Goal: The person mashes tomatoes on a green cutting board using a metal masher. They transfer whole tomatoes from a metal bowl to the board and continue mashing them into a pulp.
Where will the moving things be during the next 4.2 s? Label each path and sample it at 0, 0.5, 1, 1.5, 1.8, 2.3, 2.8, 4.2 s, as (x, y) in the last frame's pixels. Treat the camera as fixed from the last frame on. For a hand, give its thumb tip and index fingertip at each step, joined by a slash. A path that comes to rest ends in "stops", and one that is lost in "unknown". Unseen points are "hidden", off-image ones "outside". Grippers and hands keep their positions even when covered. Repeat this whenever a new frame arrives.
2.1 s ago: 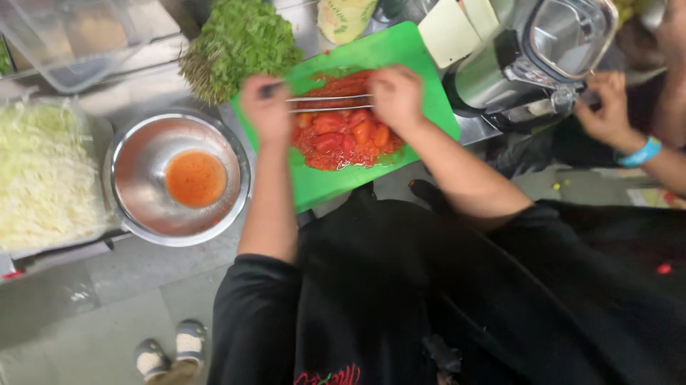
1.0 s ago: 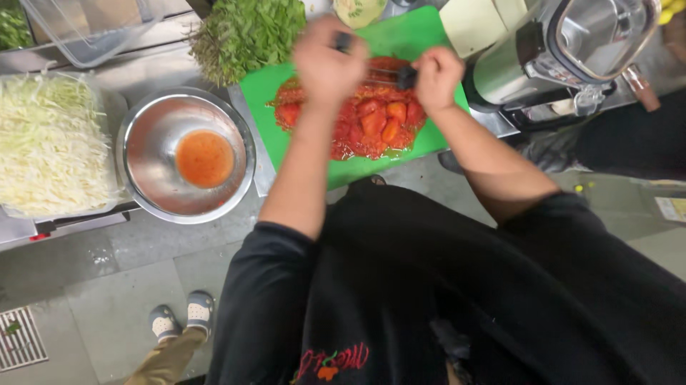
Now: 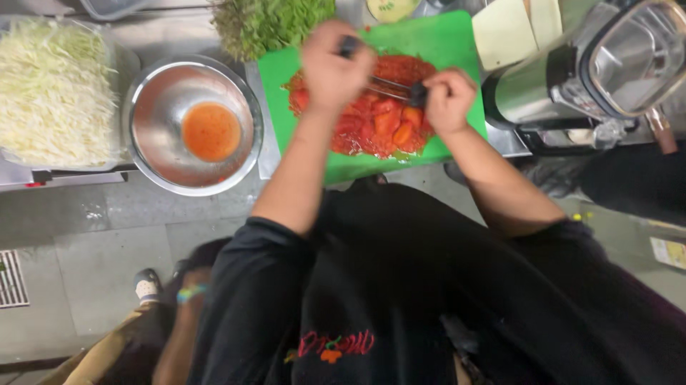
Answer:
double-bladed mezzaluna chopper with black handles: (384, 86) (361, 81) (353, 74) (340, 70) (414, 86) (413, 75) (399, 78) (381, 86)
left hand: (335, 57)/(329, 52) (319, 53)/(315, 49) (309, 33)/(306, 32) (296, 34)/(293, 36) (369, 54)/(360, 48) (361, 54)/(357, 51) (350, 54)/(345, 50) (345, 61)/(340, 59)
right hand: (429, 79)/(421, 82) (419, 69)/(414, 74) (415, 53)/(412, 58) (399, 36)/(400, 38) (449, 61)/(442, 60) (455, 63)/(450, 64) (450, 64)/(449, 64) (440, 61)/(440, 64)

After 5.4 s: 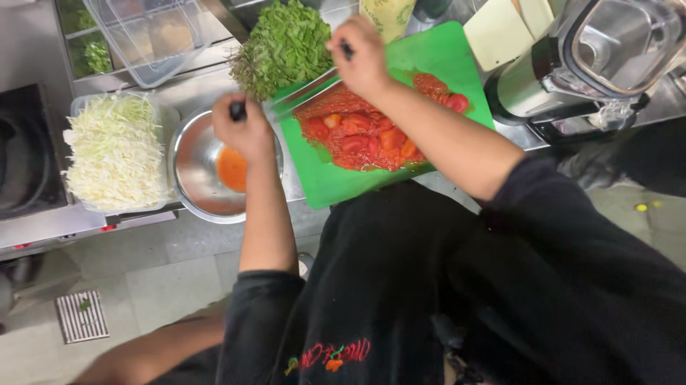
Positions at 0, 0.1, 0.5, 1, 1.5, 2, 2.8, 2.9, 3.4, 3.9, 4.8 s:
double-bladed mezzaluna chopper with black handles: (303, 94) (293, 94) (313, 99) (357, 107) (344, 111) (324, 122) (347, 109) (345, 112) (340, 100) (352, 116) (372, 148)
left hand: (254, 101)/(250, 100) (248, 114)/(243, 116) (291, 131)/(287, 136) (326, 112)/(318, 117) (304, 97)/(299, 104) (276, 100)/(274, 108) (300, 94)/(295, 107) (300, 94)/(296, 106) (299, 97)/(297, 109) (302, 115)/(297, 122) (321, 145)/(318, 148)
right hand: (337, 45)/(347, 46) (311, 42)/(320, 42) (329, 47)/(339, 49) (396, 69)/(404, 83) (371, 69)/(384, 80) (353, 96)/(366, 101) (388, 80)/(400, 90) (385, 83)/(397, 92) (385, 81)/(398, 90) (390, 87)/(399, 95) (407, 125)/(424, 132)

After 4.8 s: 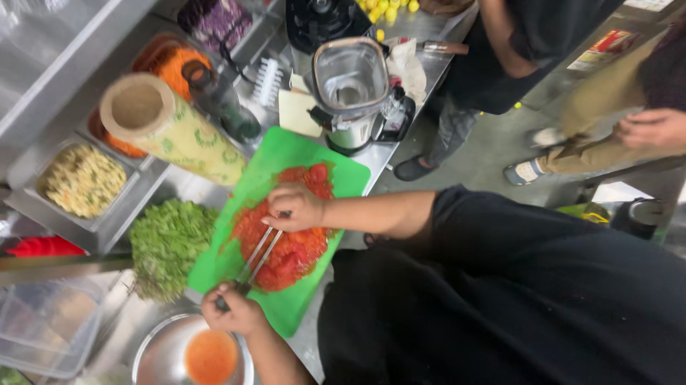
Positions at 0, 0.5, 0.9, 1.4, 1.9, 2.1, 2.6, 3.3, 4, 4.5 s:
double-bladed mezzaluna chopper with black handles: (260, 253) (261, 225) (271, 227) (282, 231) (270, 247) (238, 245) (229, 255) (236, 238) (245, 221) (262, 218)
left hand: (224, 284)/(225, 288) (219, 251)/(216, 255) (241, 265)/(239, 268) (243, 266)/(240, 265) (235, 287)/(233, 291) (189, 270)/(190, 275) (185, 280)/(185, 280) (190, 273)/(190, 273) (212, 251)/(208, 258) (228, 241)/(223, 250)
right hand: (265, 220)/(280, 214) (274, 195)/(275, 197) (292, 194)/(290, 196) (299, 196)/(298, 197) (285, 210)/(281, 215) (254, 208)/(252, 208) (245, 215)/(245, 216) (230, 209)/(237, 207) (258, 183)/(256, 189) (275, 176)/(272, 183)

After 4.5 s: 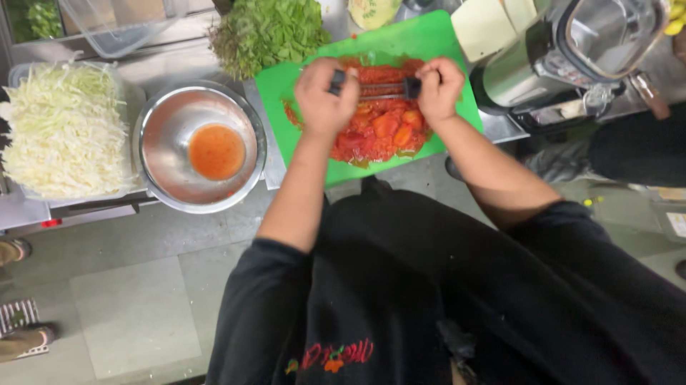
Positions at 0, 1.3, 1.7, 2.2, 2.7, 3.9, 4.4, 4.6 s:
double-bladed mezzaluna chopper with black handles: (378, 91) (342, 92) (319, 89) (318, 82) (304, 113) (361, 97) (364, 94) (322, 93)
left hand: (335, 82)/(324, 84) (297, 81)/(294, 80) (273, 74)/(271, 71) (273, 68)/(270, 65) (269, 104)/(262, 102) (308, 95)/(303, 90) (316, 95)/(310, 91) (281, 85)/(274, 83)
right hand: (425, 65)/(417, 69) (390, 71)/(386, 71) (369, 64)/(369, 65) (369, 59)/(370, 61) (357, 96)/(354, 96) (405, 69)/(400, 73) (408, 72)/(403, 73) (372, 56)/(370, 57)

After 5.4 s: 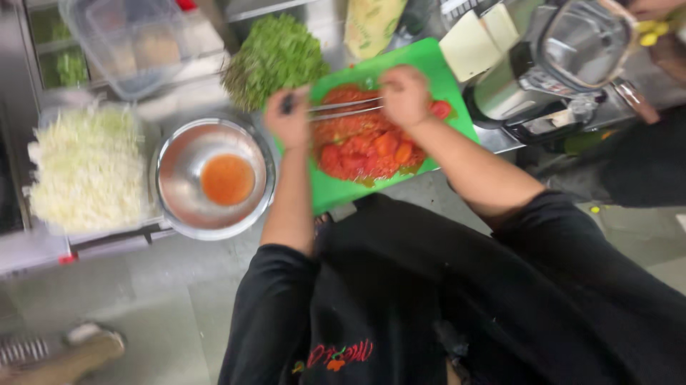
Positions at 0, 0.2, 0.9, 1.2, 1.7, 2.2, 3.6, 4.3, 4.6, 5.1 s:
double-bladed mezzaluna chopper with black handles: (344, 108) (334, 124) (416, 146) (357, 158) (355, 131) (346, 129) (370, 138) (390, 163) (408, 164) (391, 180)
left hand: (301, 98)/(295, 96) (278, 108)/(287, 116) (352, 145)/(350, 147) (302, 145)/(307, 143) (309, 128)/(311, 124) (300, 120)/(304, 117) (318, 133)/(319, 140) (339, 156)/(345, 154) (360, 147)/(362, 147) (331, 162)/(337, 159)
right hand: (385, 90)/(382, 88) (372, 116)/(372, 113) (457, 129)/(454, 129) (397, 137)/(398, 132) (391, 117)/(390, 113) (383, 108)/(384, 110) (432, 127)/(431, 133) (432, 135)/(434, 137) (438, 125)/(441, 128) (426, 148)/(430, 148)

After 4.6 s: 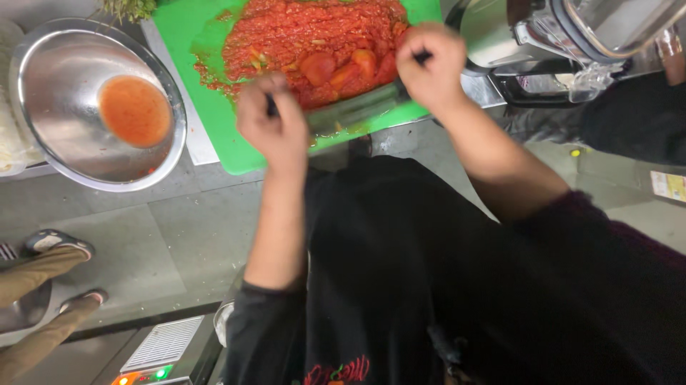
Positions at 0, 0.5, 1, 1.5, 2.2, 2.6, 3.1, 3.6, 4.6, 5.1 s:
double-bladed mezzaluna chopper with black handles: (352, 110) (324, 136) (318, 106) (303, 113) (380, 131) (339, 123) (351, 149) (304, 106) (308, 114) (328, 114)
left hand: (275, 85)/(279, 86) (233, 107)/(240, 104) (230, 72)/(236, 68) (216, 67)/(224, 66) (323, 101)/(322, 99) (260, 89)/(258, 83) (274, 119)/(274, 118) (214, 65)/(218, 67) (238, 77)/(235, 77) (261, 65)/(258, 67)
right hand: (401, 48)/(405, 53) (377, 88)/(382, 90) (388, 104)/(392, 112) (366, 111)/(369, 114) (422, 131)/(425, 136) (399, 136)/(402, 136) (404, 151)/(406, 149) (361, 85)/(366, 86) (368, 115)/(371, 113) (383, 104)/(385, 104)

